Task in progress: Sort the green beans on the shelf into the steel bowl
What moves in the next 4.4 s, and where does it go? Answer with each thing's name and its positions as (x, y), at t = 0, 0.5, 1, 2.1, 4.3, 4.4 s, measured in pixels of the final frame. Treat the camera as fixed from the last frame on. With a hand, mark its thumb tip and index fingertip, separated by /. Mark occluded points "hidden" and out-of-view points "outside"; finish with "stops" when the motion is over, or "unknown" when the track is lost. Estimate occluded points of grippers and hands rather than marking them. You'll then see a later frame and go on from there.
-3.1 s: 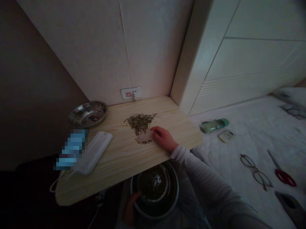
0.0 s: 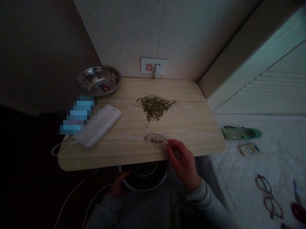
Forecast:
clear plastic semicircular scraper: (156, 141) (153, 155) (163, 145) (156, 140) (152, 141) (151, 141)
right hand: (169, 150)/(167, 142) (168, 165)/(164, 158) (174, 157)/(170, 152) (167, 151)/(162, 147) (164, 152)/(159, 149) (163, 153)/(159, 150)

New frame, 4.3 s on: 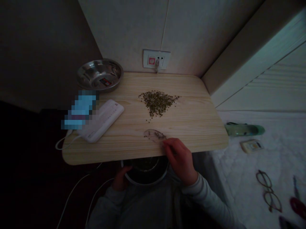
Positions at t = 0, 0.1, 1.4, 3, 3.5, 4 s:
steel bowl of green mung beans: (145, 161) (145, 161) (145, 161) (143, 164) (139, 168) (142, 177)
clear plastic semicircular scraper: (155, 136) (154, 136) (159, 139) (158, 136) (147, 147) (162, 152)
left hand: (131, 167)/(131, 166) (131, 167)/(130, 166) (134, 177)/(131, 169) (128, 168)/(130, 169) (126, 180)/(124, 174) (126, 180)/(126, 181)
right hand: (167, 147)/(162, 144) (167, 147)/(162, 145) (172, 148)/(168, 146) (171, 144)/(166, 142) (162, 151)/(156, 151) (178, 161)/(173, 160)

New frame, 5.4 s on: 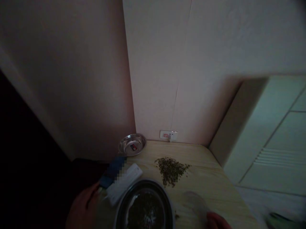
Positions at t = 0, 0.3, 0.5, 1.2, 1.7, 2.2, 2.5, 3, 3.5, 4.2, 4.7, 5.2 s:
steel bowl of green mung beans: (144, 213) (144, 213) (144, 213) (141, 226) outside outside outside outside outside outside outside outside
clear plastic semicircular scraper: hidden hidden hidden (198, 205) (203, 205) (201, 205) (200, 207) (200, 211) (185, 206) (192, 209) (188, 199) (190, 204)
left hand: (96, 193)/(100, 185) (106, 171)/(112, 167) (106, 171)/(113, 165) (124, 218)/(123, 213) unknown

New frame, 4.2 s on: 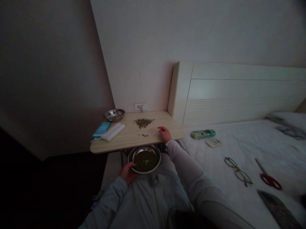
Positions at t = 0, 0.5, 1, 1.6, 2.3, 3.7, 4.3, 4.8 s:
clear plastic semicircular scraper: (153, 132) (152, 130) (153, 132) (152, 133) (152, 133) (151, 138) (150, 132) (149, 132)
right hand: (160, 132)/(157, 129) (158, 130)/(156, 127) (160, 131)/(157, 129) (159, 132)/(156, 130) (159, 132)/(156, 130) (156, 135)/(154, 135) (156, 131)/(154, 129) (155, 131)/(153, 129)

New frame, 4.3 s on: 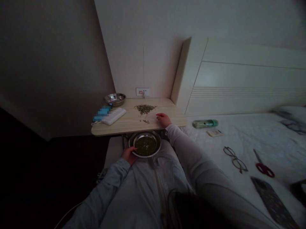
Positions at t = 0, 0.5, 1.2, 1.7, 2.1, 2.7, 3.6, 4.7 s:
right hand: (157, 117)/(155, 115) (156, 117)/(154, 115) (155, 118)/(153, 117) (155, 118)/(153, 116) (154, 119)/(152, 118) (160, 119)/(157, 118) (158, 119)/(155, 119) (158, 125)/(157, 124)

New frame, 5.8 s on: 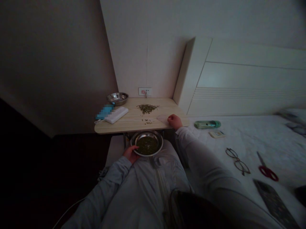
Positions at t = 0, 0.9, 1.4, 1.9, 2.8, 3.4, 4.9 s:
clear plastic semicircular scraper: (163, 119) (162, 118) (161, 119) (158, 120) (156, 122) stops
right hand: (169, 120)/(168, 119) (169, 118)/(168, 117) (168, 119)/(167, 119) (165, 120)/(164, 119) (162, 122)/(162, 121) stops

